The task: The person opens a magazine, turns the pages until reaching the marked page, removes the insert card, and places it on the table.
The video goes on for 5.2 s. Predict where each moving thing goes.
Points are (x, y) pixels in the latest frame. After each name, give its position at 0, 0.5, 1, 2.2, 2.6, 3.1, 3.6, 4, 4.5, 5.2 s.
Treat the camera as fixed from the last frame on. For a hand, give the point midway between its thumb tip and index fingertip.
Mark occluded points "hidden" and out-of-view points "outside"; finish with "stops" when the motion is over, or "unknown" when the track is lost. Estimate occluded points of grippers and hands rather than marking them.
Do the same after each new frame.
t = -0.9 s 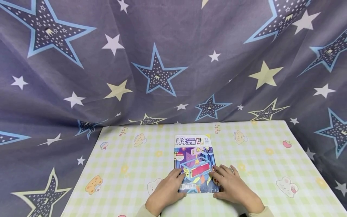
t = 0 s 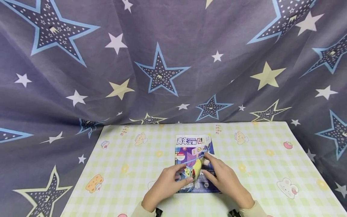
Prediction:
colorful magazine: (196, 163) (196, 163) (176, 163) stops
left hand: (184, 169) (174, 166) (135, 174) (139, 173) (162, 167) (181, 167) (164, 167) (137, 171) (127, 178) (127, 175)
right hand: (198, 161) (190, 163) (198, 181) (207, 171) (202, 167) (192, 170) (195, 170) (198, 180) (199, 182) (204, 173)

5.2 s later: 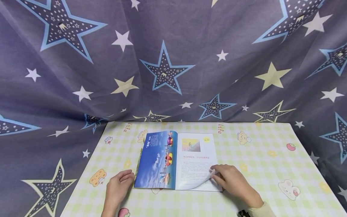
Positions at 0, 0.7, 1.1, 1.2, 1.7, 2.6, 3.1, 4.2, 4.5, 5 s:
left hand: (130, 171) (160, 162) (175, 164) (178, 165) (179, 165) (141, 169) (131, 174) (169, 162) (178, 164) (165, 165)
right hand: (206, 172) (201, 161) (194, 164) (193, 165) (190, 167) (198, 181) (200, 179) (194, 165) (189, 169) (191, 169)

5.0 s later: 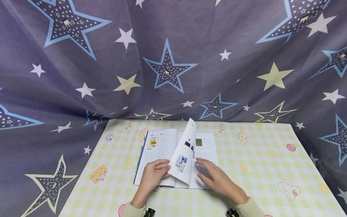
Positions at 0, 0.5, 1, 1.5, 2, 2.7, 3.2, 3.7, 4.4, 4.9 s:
left hand: (166, 163) (143, 165) (132, 169) (131, 165) (152, 161) (179, 164) (157, 165) (133, 169) (131, 169) (136, 165)
right hand: (191, 168) (195, 179) (197, 179) (206, 165) (200, 163) (190, 166) (192, 172) (192, 178) (199, 173) (206, 162)

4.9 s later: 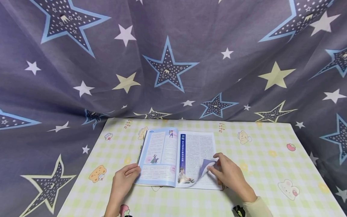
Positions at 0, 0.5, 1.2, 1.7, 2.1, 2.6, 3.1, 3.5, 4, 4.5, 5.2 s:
left hand: (136, 165) (156, 158) (172, 160) (144, 163) (133, 169) (132, 166) (137, 163) (153, 157) (173, 157) (162, 158) (134, 166)
right hand: (206, 162) (196, 161) (187, 167) (189, 176) (190, 178) (195, 178) (206, 162) (200, 156) (187, 162) (188, 166) (188, 178)

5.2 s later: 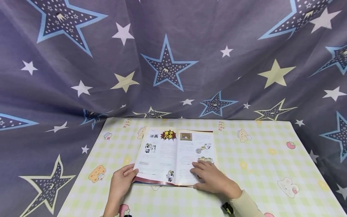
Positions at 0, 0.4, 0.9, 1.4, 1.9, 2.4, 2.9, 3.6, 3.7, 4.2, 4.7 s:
left hand: (133, 166) (132, 164) (133, 162) (146, 158) (168, 157) (167, 159) (137, 164) (131, 165) (131, 164) (136, 160) (149, 157)
right hand: (188, 177) (194, 174) (204, 162) (199, 157) (188, 163) (186, 165) (186, 176) (192, 175) (195, 172) (205, 158) (197, 159)

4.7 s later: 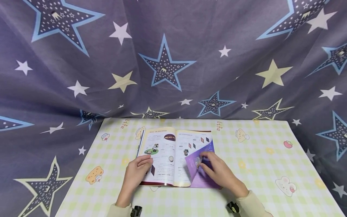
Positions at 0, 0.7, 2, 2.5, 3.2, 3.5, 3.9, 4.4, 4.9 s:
left hand: (148, 157) (173, 161) (131, 164) (135, 162) (148, 157) (163, 156) (179, 157) (157, 158) (132, 164)
right hand: (195, 159) (186, 168) (185, 177) (197, 165) (197, 159) (192, 161) (189, 162) (188, 167) (185, 177)

